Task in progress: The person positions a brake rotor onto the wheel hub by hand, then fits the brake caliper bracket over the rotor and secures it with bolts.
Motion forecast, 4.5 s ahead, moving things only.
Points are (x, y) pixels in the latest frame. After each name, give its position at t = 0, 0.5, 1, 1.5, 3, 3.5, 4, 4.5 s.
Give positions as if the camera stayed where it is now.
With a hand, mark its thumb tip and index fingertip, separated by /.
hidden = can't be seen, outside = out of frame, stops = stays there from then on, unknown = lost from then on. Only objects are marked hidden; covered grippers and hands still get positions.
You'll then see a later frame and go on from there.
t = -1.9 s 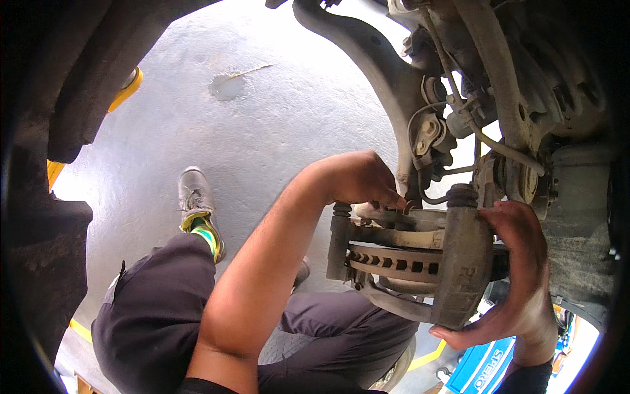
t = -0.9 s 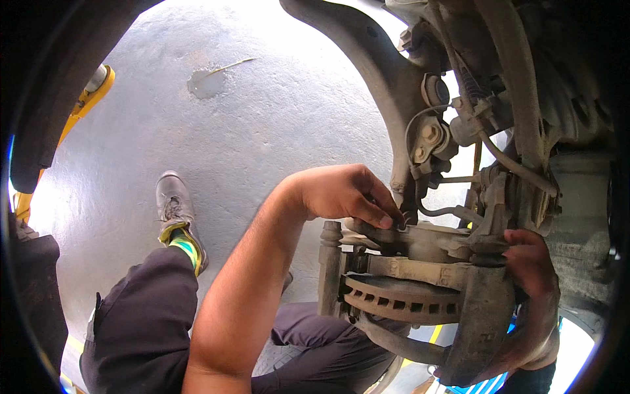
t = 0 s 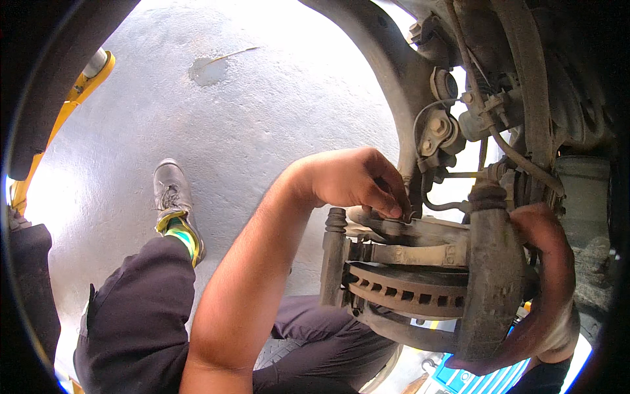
brake caliper bracket: (482, 271) (464, 266) (464, 277) (455, 289) (465, 281) (465, 298) (468, 286) (467, 280)
left hand: (402, 212)/(398, 206) (407, 209)/(379, 205) (407, 211)/(386, 208) (409, 223)/(376, 221) (401, 219)/(385, 211) (400, 218)/(373, 211) stops
right hand: (459, 354)/(499, 219) (460, 348)/(495, 210) (454, 353)/(495, 245) (444, 361)/(478, 266) (443, 315)/(481, 244) (475, 319)/(493, 284) (472, 323)/(494, 266) (444, 348)/(484, 232)

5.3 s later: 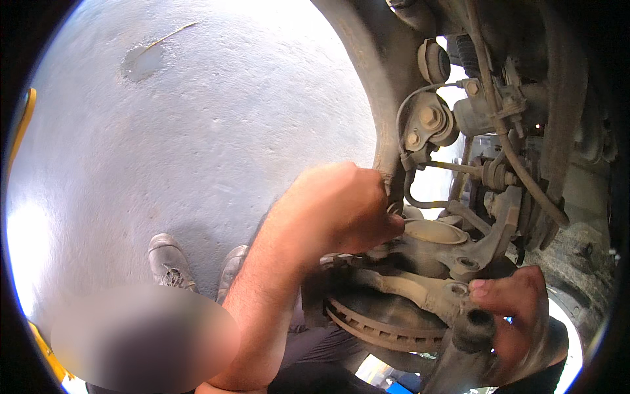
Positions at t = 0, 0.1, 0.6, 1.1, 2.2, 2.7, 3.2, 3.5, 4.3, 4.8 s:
brake caliper bracket: (457, 315) (457, 316) (456, 315) (453, 318) (448, 333) (453, 325) (456, 325) (458, 326) (457, 323) (453, 326)
left hand: (391, 226)/(360, 219) (392, 225)/(360, 220) (389, 242)/(379, 229) (396, 237)/(381, 225) (351, 191)/(350, 221) (349, 148)/(327, 198) (392, 205)/(361, 201) (387, 212)/(375, 208) (394, 214)/(371, 205) (385, 223)/(360, 214)
right hand: (455, 337)/(478, 307) (460, 331)/(480, 309) (452, 346)/(479, 315) (461, 334)/(483, 309) (410, 380)/(483, 317) (417, 376)/(491, 309) (413, 379)/(490, 310) (417, 381)/(493, 308) (424, 377)/(494, 307) (424, 372)/(483, 309)

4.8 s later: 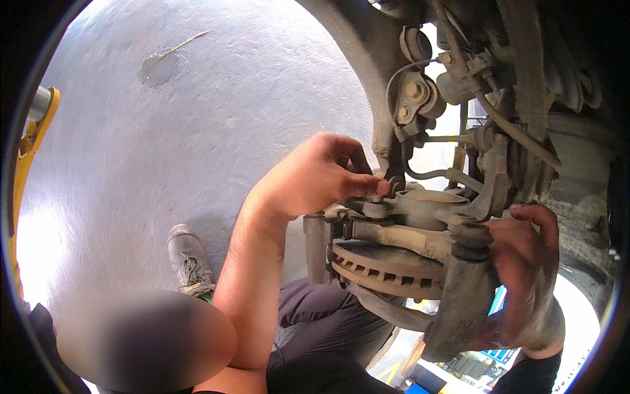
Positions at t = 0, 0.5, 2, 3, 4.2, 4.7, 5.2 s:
brake caliper bracket: (457, 271) (464, 275) (463, 276) (460, 270) (328, 170) (253, 147) (271, 184)
vented brake rotor: (392, 270) (392, 270) (392, 270) (392, 270) (392, 270) (379, 190) (385, 197)
left hand: (384, 187)/(363, 184) (386, 192)/(382, 184) (400, 197)/(374, 189) (388, 186)/(365, 184) (336, 140)/(332, 131) (269, 180)/(269, 165) (273, 182)/(273, 165)
right hand: (434, 330)/(483, 245) (453, 314)/(483, 255) (482, 268)/(486, 248) (447, 334)/(480, 239) (461, 319)/(551, 270) (359, 274)/(428, 242) (362, 272)/(438, 241)

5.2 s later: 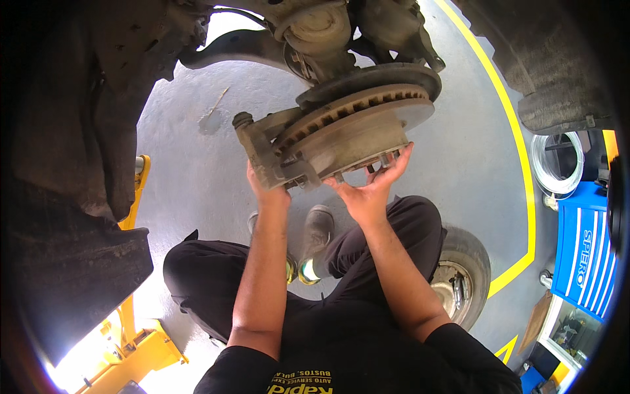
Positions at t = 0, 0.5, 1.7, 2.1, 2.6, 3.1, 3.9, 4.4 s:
brake caliper bracket: (266, 153) (265, 148) (266, 146) (266, 148) (278, 135) (267, 140) (253, 145) (249, 143)
left hand: (263, 150)/(265, 143) (258, 124)/(265, 120) (302, 122)/(310, 103) (295, 118)/(304, 102) (292, 116)/(301, 103) (281, 123)/(291, 112) (285, 126)/(293, 116) (255, 128)/(281, 111)
right hand: (324, 184)/(408, 143) (330, 183)/(408, 143) (310, 161)/(257, 104) (298, 154)/(269, 110) (293, 214)/(292, 197) (327, 188)/(316, 182) (310, 207)/(325, 194) (310, 195)/(396, 160)

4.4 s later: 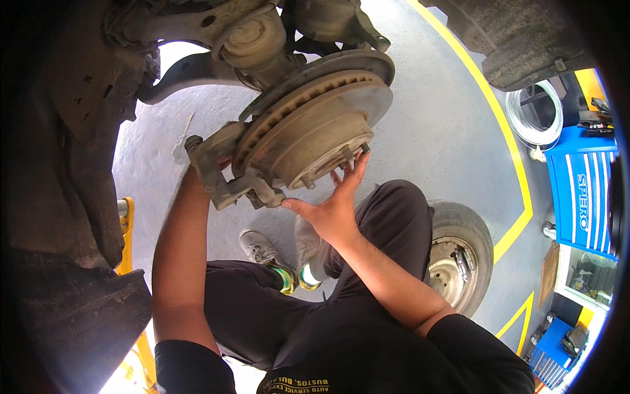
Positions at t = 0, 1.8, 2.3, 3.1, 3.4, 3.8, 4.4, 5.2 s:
brake caliper bracket: (217, 167) (213, 173) (216, 173) (264, 172) (221, 155) (213, 160) (220, 160) (231, 158)
left hand: (220, 152)/(242, 128) (222, 153)/(246, 133) (242, 151)/(259, 139) (279, 138)/(279, 123) (123, 305)/(100, 254) outside (147, 127)/(157, 112) (251, 147)/(251, 132)
right hand: (286, 205)/(365, 151) (281, 207)/(355, 156) (283, 210)/(357, 158) (293, 183)/(356, 152) (284, 197)/(353, 148) (279, 200)/(353, 150) (283, 201)/(359, 152) (284, 203)/(358, 153)

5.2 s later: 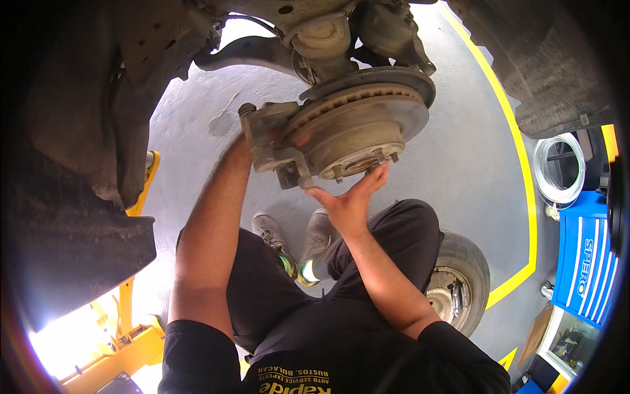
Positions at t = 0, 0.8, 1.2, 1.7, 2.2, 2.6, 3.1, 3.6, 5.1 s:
vented brake rotor: (356, 131) (378, 98) stops
left hand: (288, 134)/(291, 121) (314, 107)/(320, 104) (315, 113)/(306, 120) (324, 110)/(315, 117) (327, 112)/(316, 118) (321, 114)/(312, 121) (305, 112)/(308, 105) (289, 92)/(301, 82) (326, 104)/(320, 112)
right hand: (306, 193)/(384, 163) (296, 162)/(250, 104) (297, 161)/(263, 102) (303, 164)/(264, 104) (302, 162)/(266, 102) (300, 161)/(265, 104) (365, 155)/(382, 84) (371, 177)/(393, 132) (297, 192)/(288, 182)

